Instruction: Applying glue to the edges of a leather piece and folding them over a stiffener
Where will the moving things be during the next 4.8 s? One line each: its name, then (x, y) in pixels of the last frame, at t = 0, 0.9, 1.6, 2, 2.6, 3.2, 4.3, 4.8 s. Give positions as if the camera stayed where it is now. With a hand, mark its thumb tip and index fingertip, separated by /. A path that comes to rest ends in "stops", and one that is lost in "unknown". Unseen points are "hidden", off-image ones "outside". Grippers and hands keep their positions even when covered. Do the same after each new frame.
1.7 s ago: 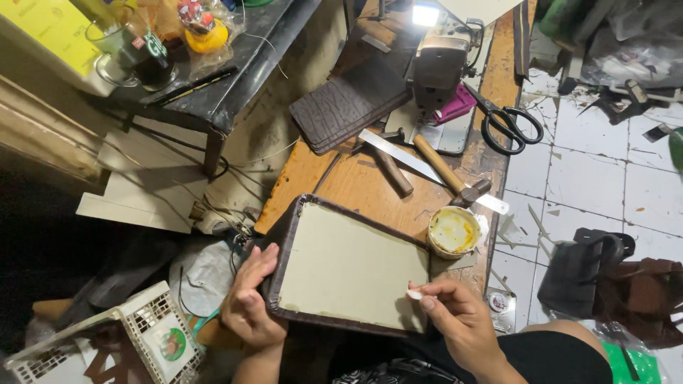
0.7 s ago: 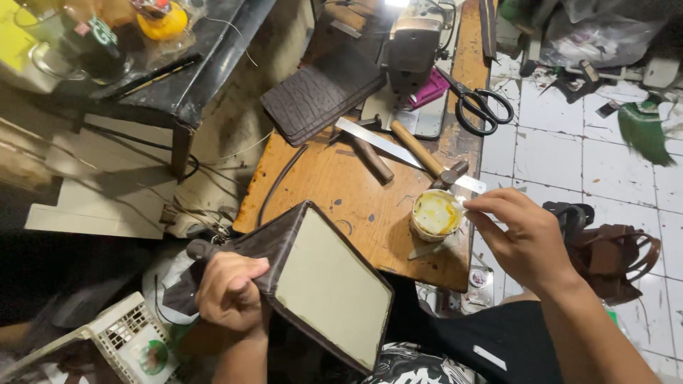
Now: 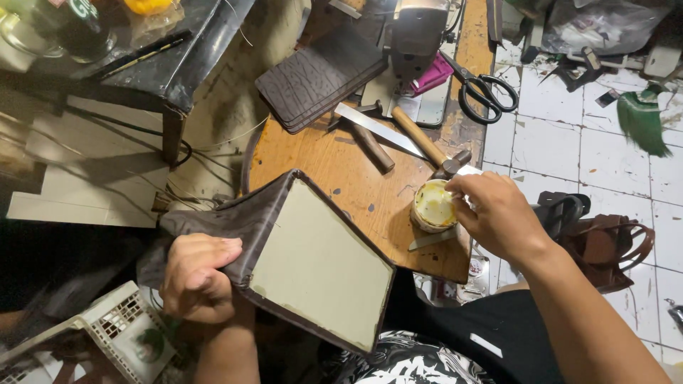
dark brown leather bag with cream base panel: (309, 263) (309, 264) (313, 266) (318, 268) (306, 271) (304, 271) (303, 270) (295, 275)
small white glue applicator: (445, 190) (464, 211) (472, 214) (369, 201) (306, 184) (298, 186) (299, 183) (282, 216)
left hand: (197, 274)/(231, 254) (201, 259)/(229, 242) (197, 255)/(234, 241) (198, 260)/(238, 244) (199, 268)/(239, 251) stops
right hand: (458, 203)/(451, 193) (479, 222)/(471, 210) (480, 217)/(477, 210) (379, 215)/(386, 203) (317, 188)/(322, 171) (311, 192)/(316, 174) (311, 187)/(319, 170) (295, 226)/(300, 205)

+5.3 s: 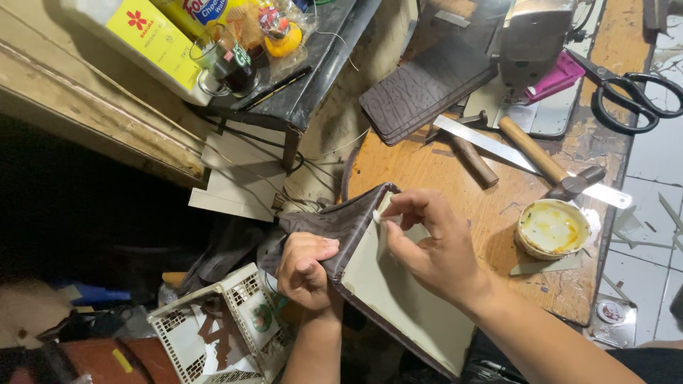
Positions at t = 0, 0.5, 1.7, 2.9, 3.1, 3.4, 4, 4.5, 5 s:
dark brown leather bag with cream base panel: (382, 277) (392, 279) (397, 288) (401, 298) (400, 299) (401, 300) (400, 302) (399, 306) (398, 308)
small white glue applicator: (377, 217) (383, 222) (398, 254) (568, 223) (566, 213) (577, 223) (599, 244) (602, 254) (502, 287)
left hand: (303, 263)/(334, 254) (338, 269)/(359, 263) (359, 294)/(377, 285) (333, 285)/(359, 283) stops
right hand: (387, 224)/(394, 206) (395, 230)/(403, 213) (416, 258)/(414, 252) (586, 232)/(579, 225) (588, 234)/(572, 209) (580, 231)/(559, 207) (610, 251)/(607, 241) (615, 269)/(623, 250) (518, 297)/(514, 284)

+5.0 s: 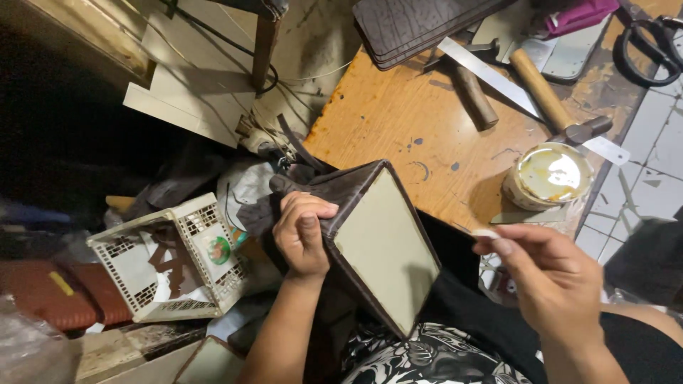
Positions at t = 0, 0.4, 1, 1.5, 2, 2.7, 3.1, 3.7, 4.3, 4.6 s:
dark brown leather bag with cream base panel: (371, 245) (365, 242) (361, 242) (358, 241) (359, 241) (357, 233) (360, 218) (361, 214) (357, 240) (365, 245)
small white glue applicator: (485, 234) (375, 217) (366, 209) (363, 210) (365, 207) (352, 223) (348, 228) (343, 236) (356, 219) (370, 201)
right hand: (500, 244)/(498, 231) (386, 223)/(384, 214) (370, 217)/(371, 208) (366, 217)/(367, 214) (367, 213)/(370, 215) (358, 224)/(360, 226) (353, 233)/(355, 235) (349, 241)/(350, 241) (361, 221)/(365, 223) (374, 205)/(380, 205)

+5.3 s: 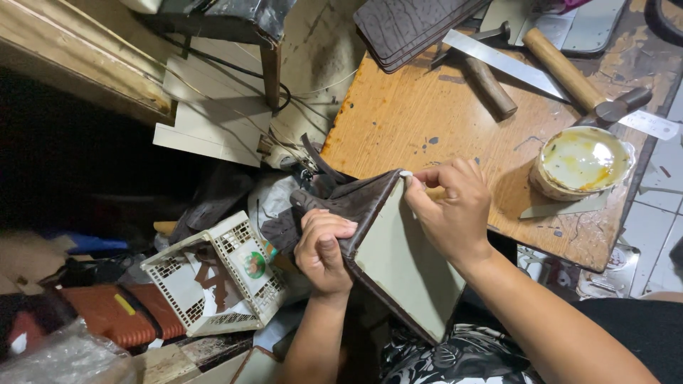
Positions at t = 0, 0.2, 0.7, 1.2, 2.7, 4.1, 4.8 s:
dark brown leather bag with cream base panel: (391, 250) (389, 249) (382, 254) (393, 254) (391, 260) (371, 242) (372, 236)
small white glue applicator: (407, 174) (407, 175) (384, 212) (600, 145) (631, 185) (357, 258) (354, 265)
right hand: (412, 180)/(418, 182) (410, 181)/(417, 184) (388, 219)/(391, 219) (614, 154)/(617, 148) (651, 194)/(652, 193) (370, 262)/(364, 254) (364, 271)/(360, 263)

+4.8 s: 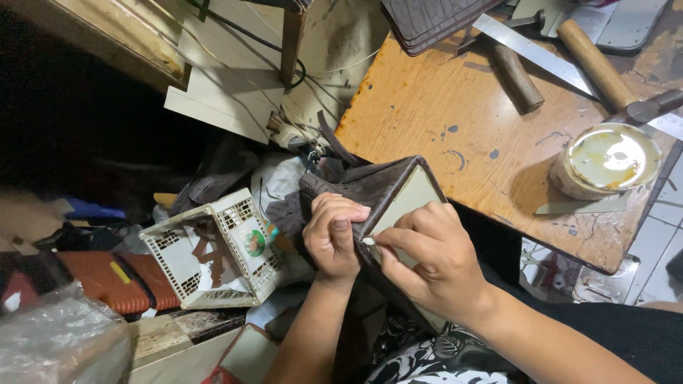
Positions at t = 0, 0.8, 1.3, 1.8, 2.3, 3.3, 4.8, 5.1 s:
dark brown leather bag with cream base panel: (390, 213) (391, 220) (390, 219) (391, 217) (390, 217) (387, 234) (209, 306) (157, 324)
small white glue applicator: (369, 241) (365, 249) (381, 229) (372, 237) (368, 241) (382, 224) (475, 212) (481, 213)
left hand: (337, 219)/(363, 221) (337, 219)/(364, 220) (339, 222)/(366, 223) (338, 221)/(366, 223) (338, 223)/(366, 225) (339, 225)/(366, 225) (27, 352)/(81, 316) (3, 373)/(51, 341)
right hand: (379, 248)/(375, 239) (373, 255)/(377, 248) (388, 236)/(391, 233) (379, 243)/(381, 239) (376, 249)/(373, 243) (389, 230)/(389, 227) (483, 218)/(479, 213) (489, 217)/(488, 211)

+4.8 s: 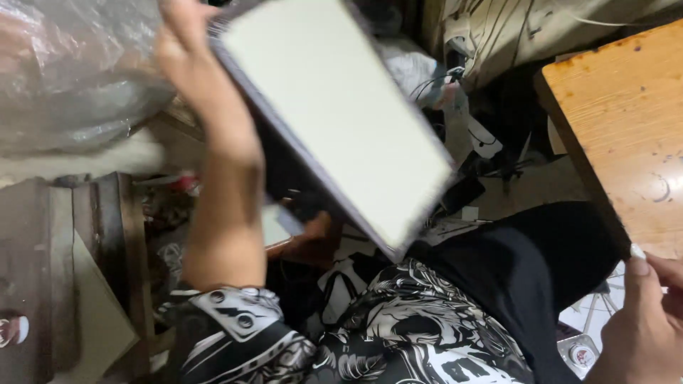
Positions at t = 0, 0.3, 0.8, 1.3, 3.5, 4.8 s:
dark brown leather bag with cream base panel: (326, 123) (257, 98) (246, 81) (268, 105) hidden hidden
small white glue applicator: (637, 252) (634, 256) (648, 290) (651, 298) outside outside
left hand: (169, 0)/(217, 19) (114, 4)/(155, 19) outside/(153, 35) (205, 92)/(222, 96) unknown
right hand: (642, 263)/(640, 255) (640, 265)/(643, 260) (651, 297)/(658, 298) (651, 308)/(661, 303) outside outside

